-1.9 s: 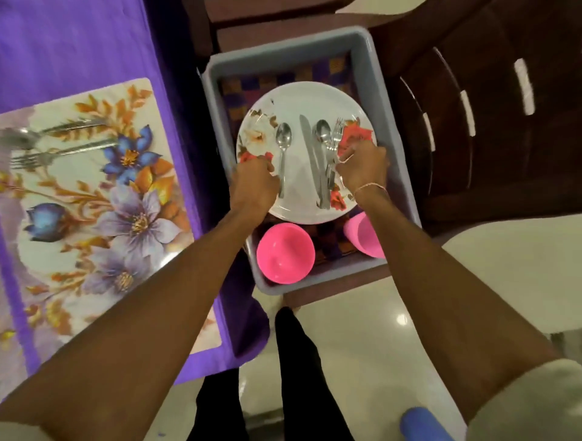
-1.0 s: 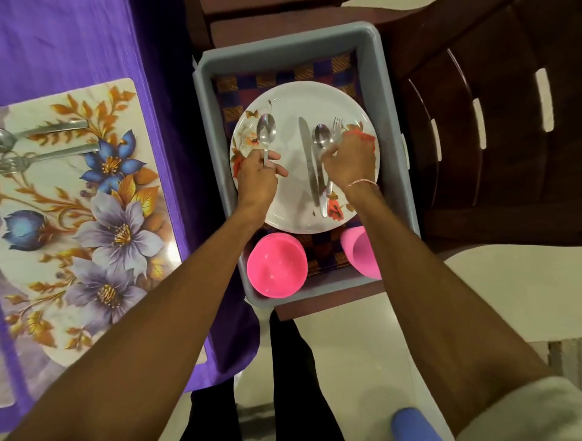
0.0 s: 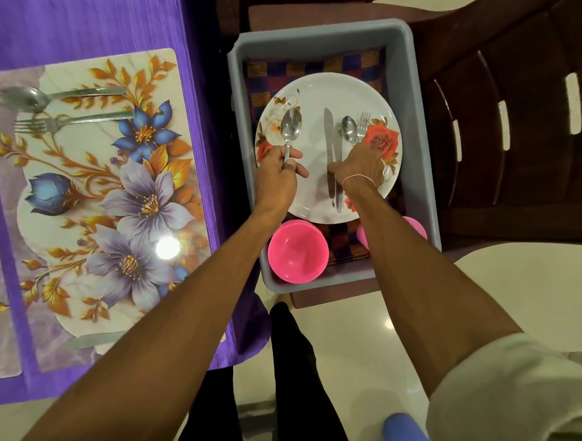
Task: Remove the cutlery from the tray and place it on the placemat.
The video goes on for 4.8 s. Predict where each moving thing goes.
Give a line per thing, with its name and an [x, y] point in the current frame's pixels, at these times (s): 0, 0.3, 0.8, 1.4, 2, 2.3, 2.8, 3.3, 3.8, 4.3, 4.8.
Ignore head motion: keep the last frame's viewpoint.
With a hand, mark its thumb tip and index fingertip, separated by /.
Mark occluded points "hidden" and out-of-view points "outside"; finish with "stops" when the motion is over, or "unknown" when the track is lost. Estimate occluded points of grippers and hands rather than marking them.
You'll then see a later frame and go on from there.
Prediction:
steel spoon: [287, 148] [285, 152] [281, 156] [277, 159] [61, 175] outside outside outside outside outside hidden
steel table knife: [338, 168] [339, 165] [340, 161] [341, 155] [121, 183] outside outside outside outside outside hidden
steel fork: [361, 133] [361, 133] [361, 139] [359, 138] [36, 272] hidden hidden hidden hidden hidden hidden
left hand: [287, 162]/[299, 157] [286, 164]/[298, 160] [281, 170]/[293, 164] [281, 171]/[292, 165] [96, 184]/[124, 183] outside outside outside outside unknown
right hand: [329, 165]/[345, 163] [331, 168]/[344, 159] [337, 168]/[348, 162] [339, 167]/[353, 153] [140, 204]/[140, 189] outside unknown

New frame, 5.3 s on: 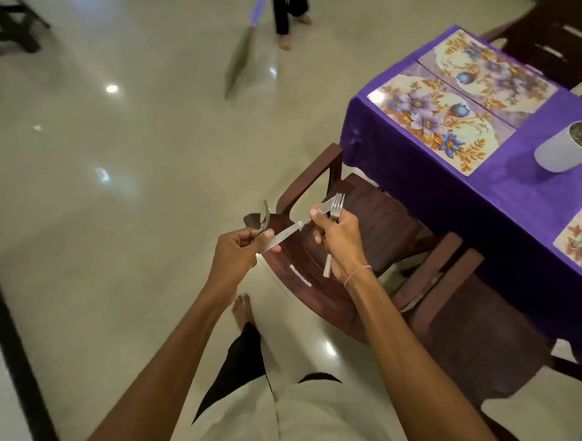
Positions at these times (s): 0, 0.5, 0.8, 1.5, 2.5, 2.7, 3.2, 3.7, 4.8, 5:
steel spoon: [261, 231] [261, 136] [287, 94] [362, 60] [469, 45] [470, 51] [438, 66] [419, 71] [423, 71] [440, 64]
steel table knife: [298, 225] [293, 152] [314, 111] [379, 72] [432, 66] [440, 73] [414, 84] [394, 87] stops
steel fork: [333, 234] [294, 134] [311, 84] [380, 12] [460, 10] [458, 32] [425, 61] [406, 69] [403, 75] [424, 66]
left hand: [269, 231]/[272, 240] [265, 146]/[266, 148] [290, 103]/[293, 105] [360, 65]/[360, 71] [456, 52]/[456, 55] [456, 60]/[465, 60] [432, 69]/[433, 67] [417, 70]/[417, 73] [420, 71]/[419, 73] [432, 67]/[431, 69]
right hand: [312, 212]/[311, 212] [304, 147]/[305, 143] [325, 104]/[328, 101] [387, 61]/[395, 62] [436, 58]/[429, 61] [430, 73]/[426, 77] [400, 90]/[404, 88] [385, 93]/[384, 94] [388, 98]/[383, 103] [408, 100]/[400, 100]

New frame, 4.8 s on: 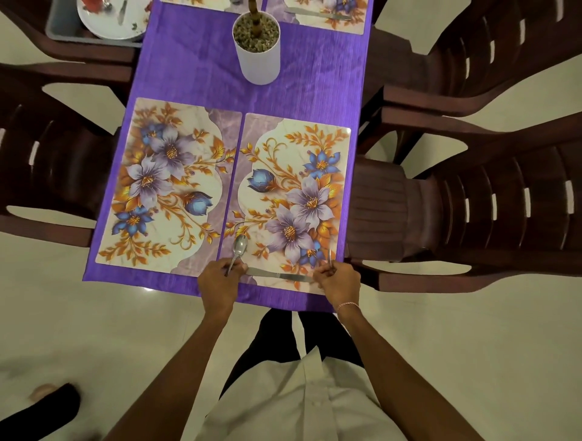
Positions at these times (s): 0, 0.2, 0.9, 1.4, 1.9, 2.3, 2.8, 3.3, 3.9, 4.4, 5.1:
steel spoon: [234, 259] [234, 239] [252, 146] [256, 135] [252, 135] [273, 119] [295, 121] [292, 130] [290, 132] [292, 132] [287, 131]
steel fork: [330, 265] [334, 241] [298, 167] [290, 147] stops
left hand: [242, 262]/[235, 263] [248, 246]/[246, 247] [253, 161]/[266, 162] [260, 138]/[262, 144] [261, 133]/[257, 137] [273, 124]/[280, 117] [270, 115]/[268, 114] [257, 123]/[263, 124] [261, 128]/[260, 126] [264, 135]/[261, 126] [259, 138]/[257, 128]
right hand: [312, 270]/[317, 271] [323, 241]/[322, 251] [310, 168]/[311, 165] [318, 148]/[317, 146] [318, 143]/[320, 142] [284, 143]/[285, 138] [321, 135]/[322, 134] [318, 131]/[322, 130] [317, 132]/[322, 131] [320, 143]/[326, 138] [325, 148]/[324, 145]

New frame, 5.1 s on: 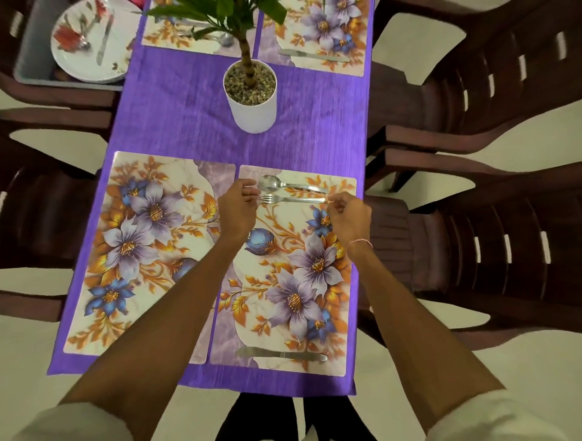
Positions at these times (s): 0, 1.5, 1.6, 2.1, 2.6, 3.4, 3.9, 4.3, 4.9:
left hand: [257, 196]/[253, 184] [214, 221]/[190, 193] [171, 234]/[136, 197] outside outside outside outside outside outside
right hand: [331, 204]/[329, 200] [260, 221]/[276, 183] [216, 233]/[234, 189] outside outside outside outside outside outside/[19, 6]

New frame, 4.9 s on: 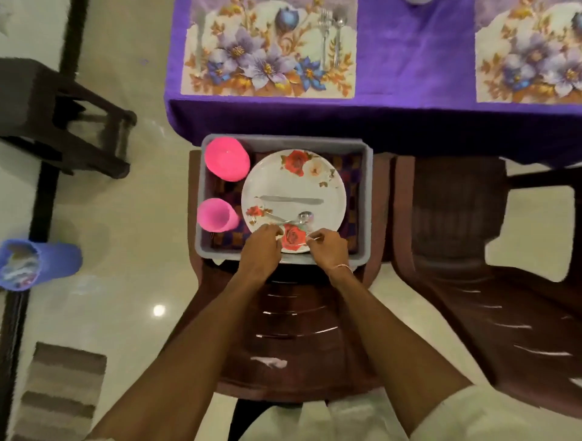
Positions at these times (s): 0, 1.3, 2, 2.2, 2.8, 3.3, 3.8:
steel spoon: [293, 220] [289, 199] [276, 194] [287, 193] [282, 200] [295, 202] [395, 214]
steel fork: [284, 219] [290, 201] [281, 194] [292, 195] [286, 201] [297, 203] [402, 215]
steel table knife: [291, 199] [291, 199] [297, 201] [306, 204] [307, 212] [320, 208] [440, 228]
left hand: [275, 241]/[279, 233] [277, 212]/[284, 214] [273, 207]/[273, 197] [282, 207]/[284, 199] [279, 213]/[283, 212] [297, 215]/[298, 215] [398, 227]/[400, 239]
right hand: [308, 240]/[307, 240] [327, 216]/[327, 213] [321, 207]/[324, 201] [328, 208]/[332, 201] [331, 210]/[333, 206] [347, 200]/[347, 200] [482, 227]/[481, 222]

